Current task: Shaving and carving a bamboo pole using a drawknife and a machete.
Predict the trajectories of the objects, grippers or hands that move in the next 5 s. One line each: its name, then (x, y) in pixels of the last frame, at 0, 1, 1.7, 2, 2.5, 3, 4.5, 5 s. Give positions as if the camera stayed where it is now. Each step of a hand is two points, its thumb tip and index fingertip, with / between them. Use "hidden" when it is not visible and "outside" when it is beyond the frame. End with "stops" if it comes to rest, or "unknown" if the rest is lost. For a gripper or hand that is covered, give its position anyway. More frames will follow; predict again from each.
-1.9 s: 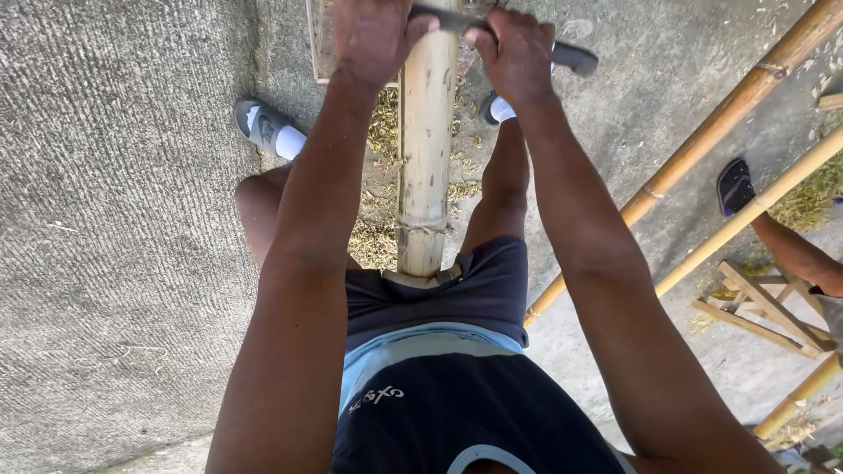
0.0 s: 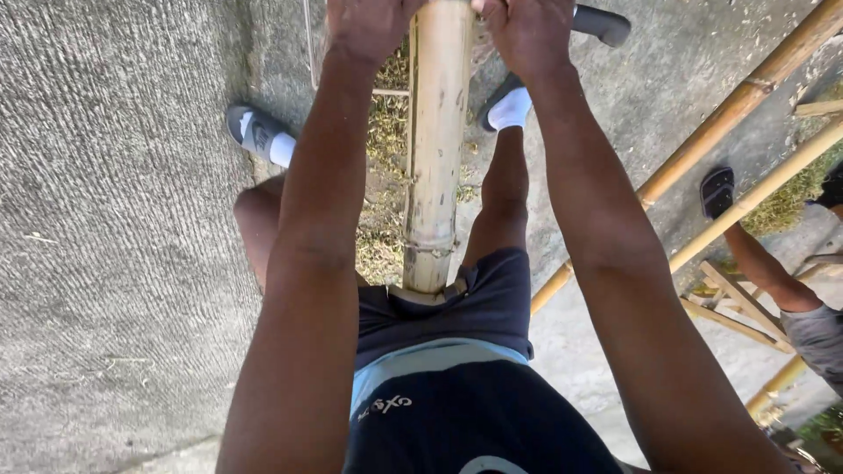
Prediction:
machete with dark blade and black handle: (485, 3) (470, 245) outside (470, 24) (465, 165) (467, 218) (462, 8) (456, 147)
left hand: outside/(401, 3) (443, 245)/(419, 235) outside (425, 32)/(396, 17) (425, 166)/(400, 153) (430, 219)/(408, 211) (410, 10)/outside (421, 147)/(394, 137)
right hand: (485, 9)/(497, 4) (467, 246)/(481, 245) (465, 5)/(487, 11) (457, 32)/(482, 28) (452, 171)/(474, 167) (460, 224)/(478, 222) (456, 19)/(474, 16) (447, 150)/(469, 152)

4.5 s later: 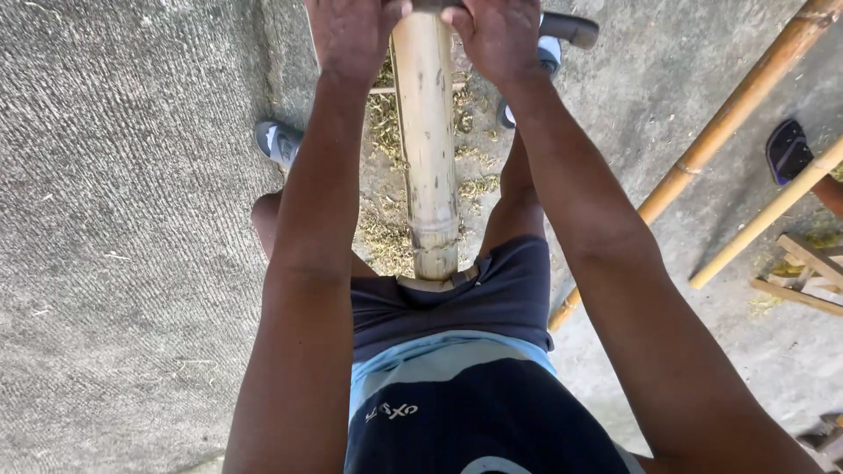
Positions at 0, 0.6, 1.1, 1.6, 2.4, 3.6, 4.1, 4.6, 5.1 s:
machete with dark blade and black handle: (450, 7) (456, 154) (457, 184) (452, 35) (459, 213) (411, 28) (392, 51) (370, 47) (363, 36)
thick pale shaved bamboo pole: (427, 118) (427, 118) (427, 118) (427, 118) (427, 118) (414, 126) (409, 126) (409, 134) (408, 134)
left hand: (399, 16)/outside (419, 157)/(392, 150) (426, 188)/(403, 184) unknown
right hand: (440, 22)/(462, 15) (447, 158)/(471, 156) (458, 188)/(477, 190) (452, 40)/(468, 40) (461, 219)/(476, 213) (447, 69)/(473, 71) (442, 73)/(464, 68) (429, 71)/(450, 73) (428, 66)/(447, 69)

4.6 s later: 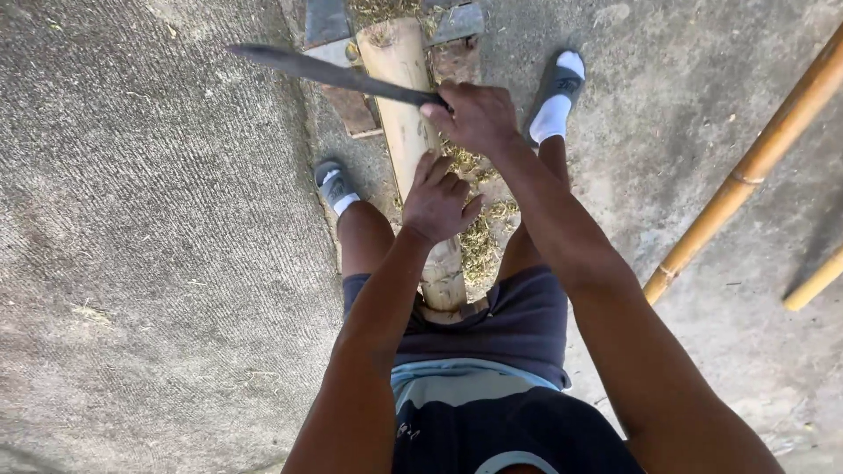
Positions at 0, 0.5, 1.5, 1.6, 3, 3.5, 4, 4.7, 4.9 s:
machete with dark blade and black handle: (373, 87) (366, 79) (360, 49) (400, 49) (359, 70) (380, 53) (365, 82) (379, 83) (384, 54)
right hand: (426, 101)/(451, 98) (425, 96)/(448, 95) (427, 95)/(439, 101) (429, 89)/(438, 96) (423, 93)/(440, 91) (419, 94)/(425, 97) (427, 116)/(439, 124) (435, 92)/(453, 91) (434, 88)/(454, 86)

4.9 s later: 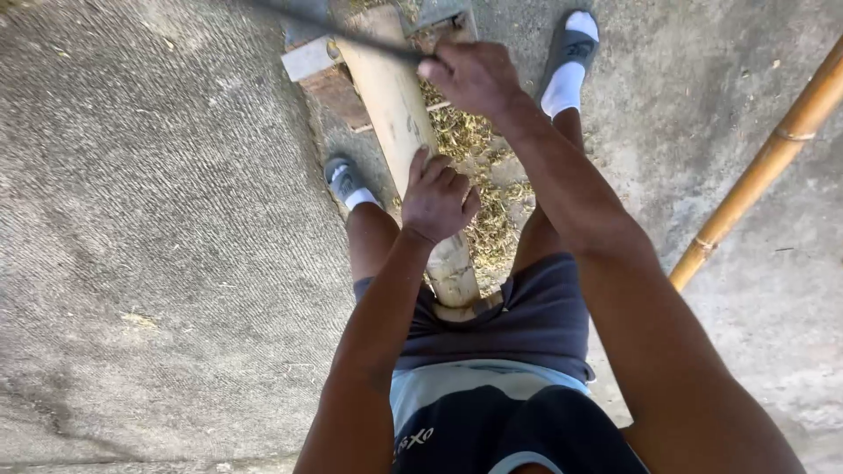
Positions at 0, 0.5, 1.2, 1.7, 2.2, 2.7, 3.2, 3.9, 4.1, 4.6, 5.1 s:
machete with dark blade and black handle: (365, 41) (356, 56) (393, 21) (379, 21) (367, 22) (326, 29) (358, 24) (358, 32) (351, 28) (359, 31) (513, 94)
thick pale shaved bamboo pole: (412, 151) (407, 147) (410, 157) (408, 149) (405, 146) (403, 144) (402, 139) (405, 143) (403, 145) (396, 143) (416, 137)
left hand: (473, 186)/(456, 185) (472, 185)/(455, 186) (472, 186)/(456, 183) (473, 186)/(455, 186) (470, 184)/(454, 184) (468, 181)/(453, 179) (468, 185)/(457, 183) (468, 182)/(456, 182) (466, 185)/(455, 185) (463, 184)/(452, 181) (442, 162)/(391, 138)
right hand: (420, 71)/(443, 65) (410, 69)/(437, 61) (418, 47)/(445, 45) (417, 68)/(437, 70) (415, 67)/(424, 67) (411, 66)/(419, 73) (412, 69)/(414, 72) (413, 73)/(415, 78) (414, 73)/(410, 77) (411, 81)/(418, 93) (527, 151)/(527, 164)

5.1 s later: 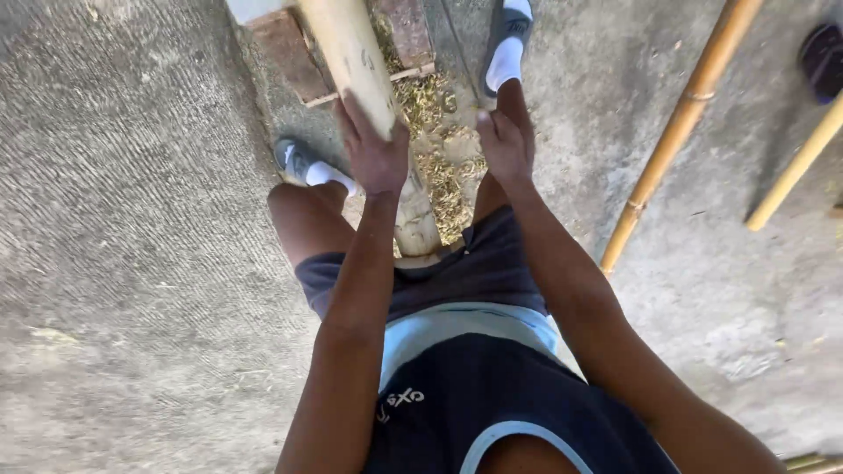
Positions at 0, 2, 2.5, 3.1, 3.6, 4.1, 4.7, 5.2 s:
machete with dark blade and black handle: (464, 59) (388, 93) (408, 176) (427, 200) (358, 29) (359, 68) (390, 150) (363, 71)
thick pale shaved bamboo pole: (373, 99) (368, 117) stops
left hand: (401, 120)/(348, 96) (351, 111)/(333, 103) (378, 185)/(356, 188) (397, 209)/(377, 203) (321, 21)/(295, 17) (337, 56)/(309, 52) (372, 156)/(345, 153) (331, 80)/(303, 77)
right hand: (480, 114)/(480, 130) (387, 99)/(415, 86) (411, 183)/(442, 175) (433, 203)/(444, 195) (368, 36)/(386, 39) (371, 77)/(380, 74) (394, 158)/(415, 162) (376, 95)/(399, 99)

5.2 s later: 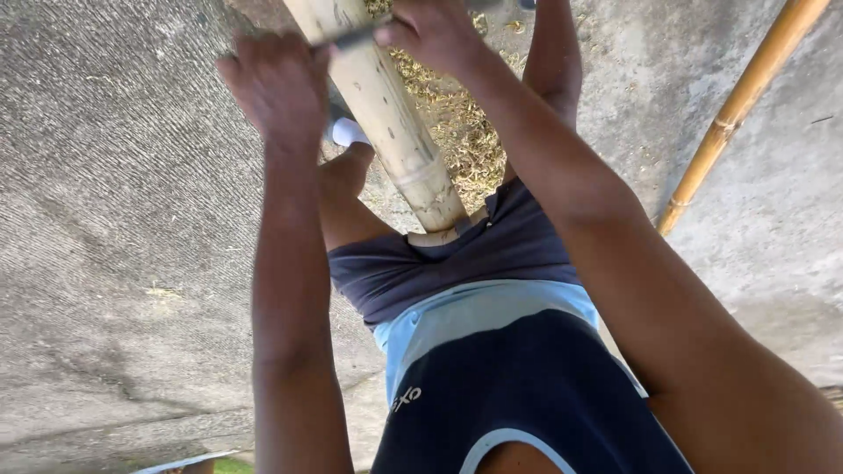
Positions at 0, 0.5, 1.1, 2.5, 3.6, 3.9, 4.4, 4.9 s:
machete with dark blade and black handle: (369, 32) (380, 58) (409, 124) (368, 47) (392, 96) (418, 143) (400, 112) (380, 80)
left hand: (331, 54)/(298, 58) (348, 70)/(309, 73) (377, 146)/(354, 156) (330, 65)/(298, 70) (370, 102)/(344, 111) (393, 158)/(372, 164) (275, 23)/(261, 32) (358, 92)/(333, 99)

